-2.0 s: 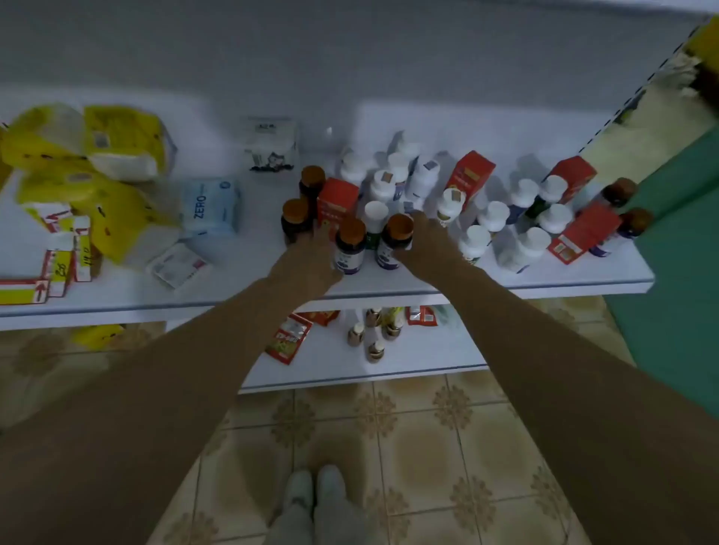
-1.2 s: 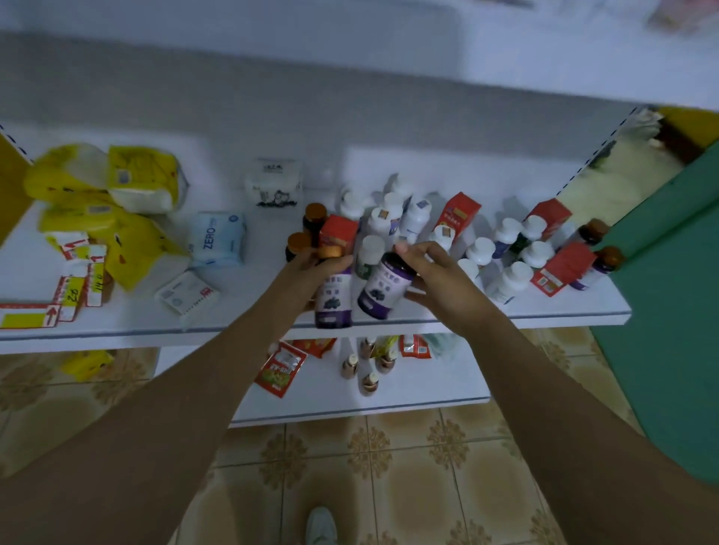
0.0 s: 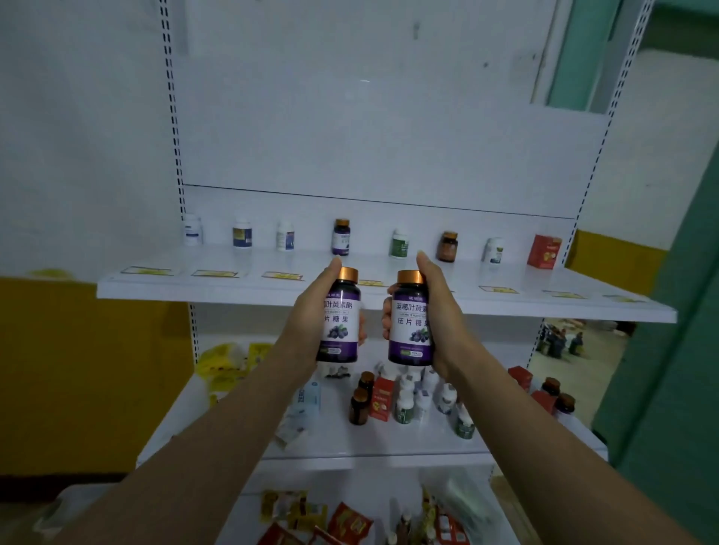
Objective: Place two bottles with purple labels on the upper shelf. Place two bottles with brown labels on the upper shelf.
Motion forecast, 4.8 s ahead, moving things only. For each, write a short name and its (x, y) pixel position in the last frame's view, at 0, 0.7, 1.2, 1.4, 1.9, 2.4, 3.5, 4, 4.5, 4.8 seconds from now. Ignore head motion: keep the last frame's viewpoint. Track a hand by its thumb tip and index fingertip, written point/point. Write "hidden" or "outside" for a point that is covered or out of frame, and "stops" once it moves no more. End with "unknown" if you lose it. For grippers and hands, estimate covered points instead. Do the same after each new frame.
purple-label bottle with copper cap: (339, 316) (328, 286) (341, 234) (343, 237) stops
purple-label bottle with copper cap: (410, 318) (382, 274) (376, 234) (371, 235) (364, 243) (359, 238) stops
left hand: (344, 261)/(359, 298) (352, 296)/(342, 262) (358, 237)/(347, 219) (358, 239)/(348, 224) (355, 248)/(331, 227) (353, 251)/(346, 243) (338, 257)/(323, 250) (393, 336)/(387, 322) (379, 407)/(370, 394) (366, 410)/(353, 397)
right hand: (412, 256)/(388, 294) (369, 246)/(367, 253) (366, 227)/(370, 218) (361, 229)/(365, 218) (355, 247)/(363, 238) (353, 243)/(363, 231) (369, 253)/(372, 239) (422, 316)/(420, 297) (427, 400)/(423, 384) (395, 385)/(394, 383)

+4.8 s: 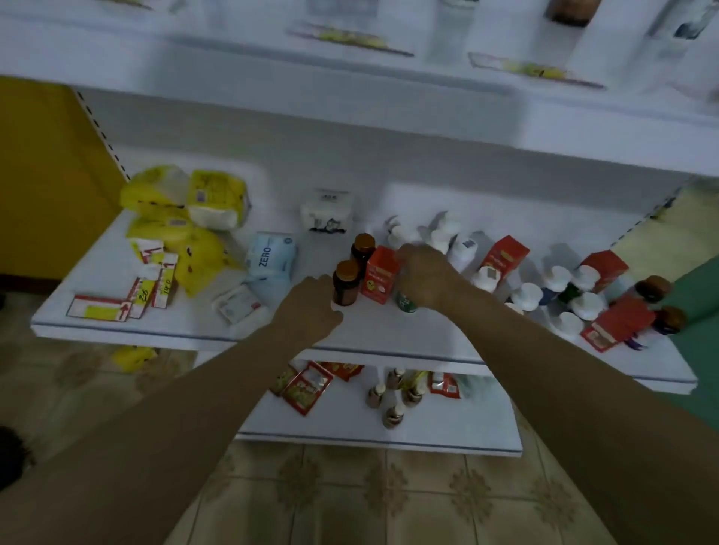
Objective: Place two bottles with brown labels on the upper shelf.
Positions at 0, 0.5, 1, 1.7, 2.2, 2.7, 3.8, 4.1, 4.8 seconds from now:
brown-label bottle with copper cap: (345, 283) (347, 279) (325, 256) (283, 251) hidden outside outside (586, 2) outside
brown-label bottle with copper cap: (362, 252) (359, 250) (357, 239) (427, 243) hidden hidden outside outside outside
left hand: (342, 309)/(327, 282) (358, 285)/(345, 270) (336, 248)/(330, 235) (290, 190)/(338, 204) unknown
right hand: (397, 275)/(399, 269) (355, 249)/(362, 240) (358, 219)/(367, 211) (461, 112)/(375, 138) unknown

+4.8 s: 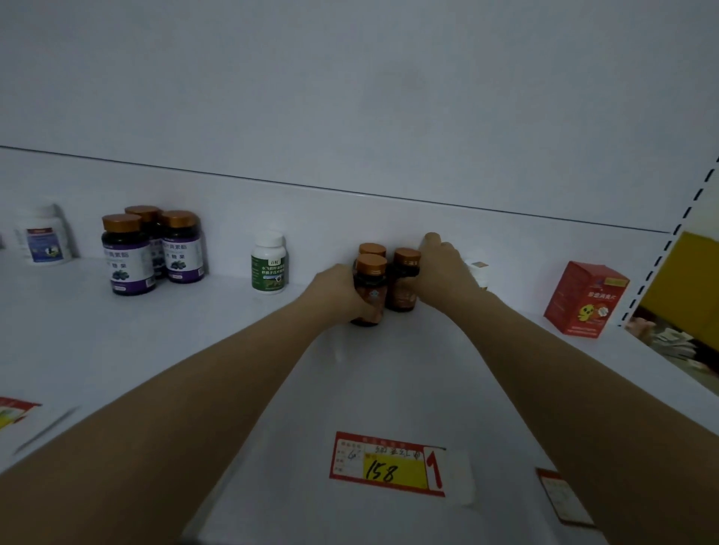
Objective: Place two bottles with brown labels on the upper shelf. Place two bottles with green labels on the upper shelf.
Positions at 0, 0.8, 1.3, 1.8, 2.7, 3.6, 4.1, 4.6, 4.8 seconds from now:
white bottle with green label: outside outside outside outside outside hidden hidden outside (3, 430)
white bottle with green label: outside outside outside outside outside hidden hidden outside (172, 437)
left hand: (381, 313)/(361, 291) outside outside outside outside unknown
right hand: (403, 278)/(423, 250) outside outside outside outside unknown

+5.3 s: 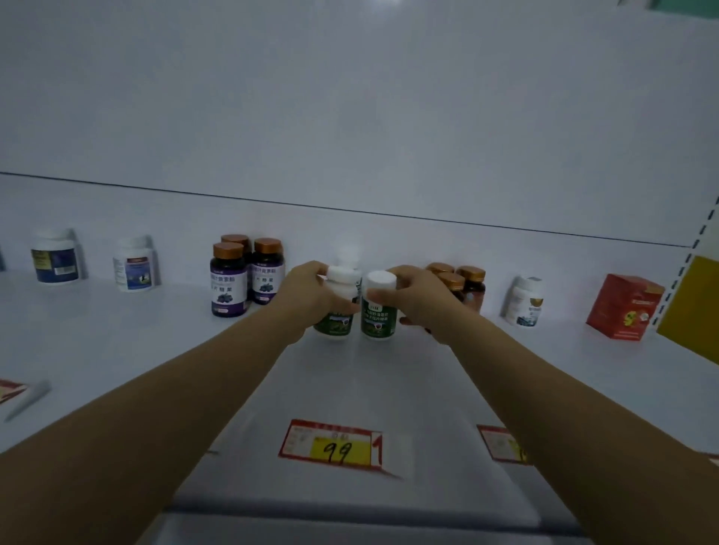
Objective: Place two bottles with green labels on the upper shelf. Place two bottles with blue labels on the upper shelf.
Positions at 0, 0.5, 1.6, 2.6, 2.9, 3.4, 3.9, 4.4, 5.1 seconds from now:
white bottle with green label: (380, 305) (378, 288) (381, 280) stops
left hand: (363, 308)/(342, 278) (360, 309)/(352, 281) (348, 326)/(336, 308) outside outside outside outside outside unknown
right hand: (368, 290)/(378, 278) (365, 272)/(388, 266) (391, 295)/(401, 288) outside outside outside outside outside unknown

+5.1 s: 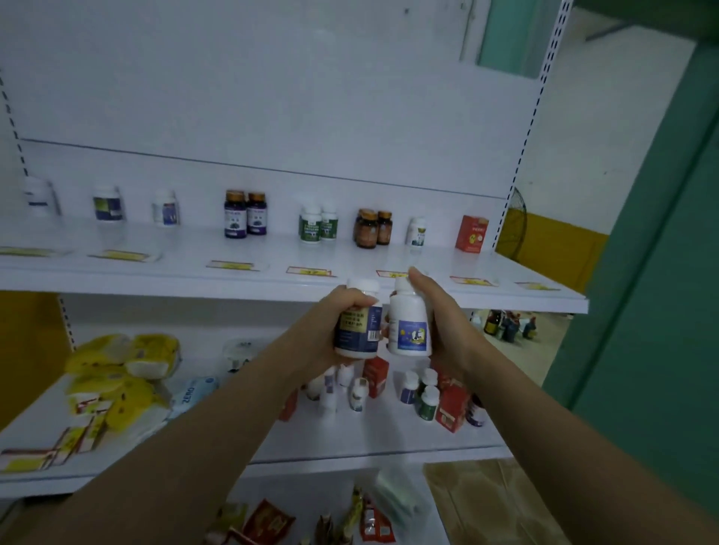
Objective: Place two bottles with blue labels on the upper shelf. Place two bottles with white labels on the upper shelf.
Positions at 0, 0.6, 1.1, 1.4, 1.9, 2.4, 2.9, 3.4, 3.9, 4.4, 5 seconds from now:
white bottle with navy and gold label: (358, 320) (84, 255) (80, 183) (98, 187) (127, 192) (141, 207) (142, 211) (138, 208) (128, 203) stops
white bottle with light blue label: (409, 319) (147, 257) (132, 191) (166, 190) (186, 212) stops
left hand: (375, 301)/(371, 303) (91, 227)/(111, 229) (98, 184)/(102, 175) (112, 190)/(108, 183) (129, 196)/(114, 174) (143, 207)/(128, 179) (143, 213)/(123, 184) (124, 199)/(116, 179) (122, 220)/(115, 208) (201, 264)/(195, 248) (314, 407)/(312, 385)
right hand: (409, 271)/(387, 296) (127, 200)/(105, 233) (107, 167)/(105, 176) (148, 175)/(148, 180) (169, 202)/(186, 199) (176, 208)/(194, 199) (176, 211)/(196, 195) (177, 211)/(200, 199) (162, 219)/(184, 213) (267, 276)/(291, 266) (379, 403)/(391, 391)

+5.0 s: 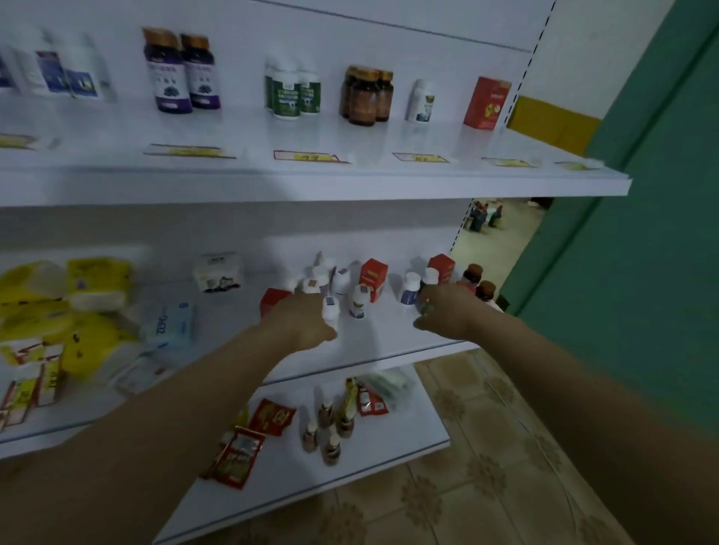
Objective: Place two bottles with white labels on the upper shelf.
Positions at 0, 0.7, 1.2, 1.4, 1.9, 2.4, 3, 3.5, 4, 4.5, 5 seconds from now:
white-label bottle with blue stripe: (330, 310) (330, 310) (331, 317) (338, 305) (339, 271) (366, 143) (463, 87) (457, 86) (430, 89) (422, 101) (421, 91)
white-label bottle with gold emblem: (359, 301) (359, 301) (364, 306) (373, 295) (392, 250) (458, 124) (525, 95) (504, 81) (449, 103) (441, 102) (449, 100)
left hand: (338, 332)/(326, 305) (348, 316)/(322, 298) (347, 320)/(328, 307) (344, 302)/(340, 288) (357, 237)/(355, 245) (381, 60)/(406, 102) (508, 24)/(498, 57) (484, 46)/(476, 64) (449, 64)/(443, 72) (437, 75)/(433, 84) (445, 63)/(439, 71)
right hand: (412, 319)/(420, 303) (359, 302)/(365, 284) (357, 301)/(361, 292) (364, 284)/(362, 279) (374, 217)/(363, 237) (446, 47)/(423, 87) (516, 45)/(495, 64) (496, 48)/(487, 62) (444, 91)/(449, 89) (437, 92)/(447, 84) (445, 85)/(446, 78)

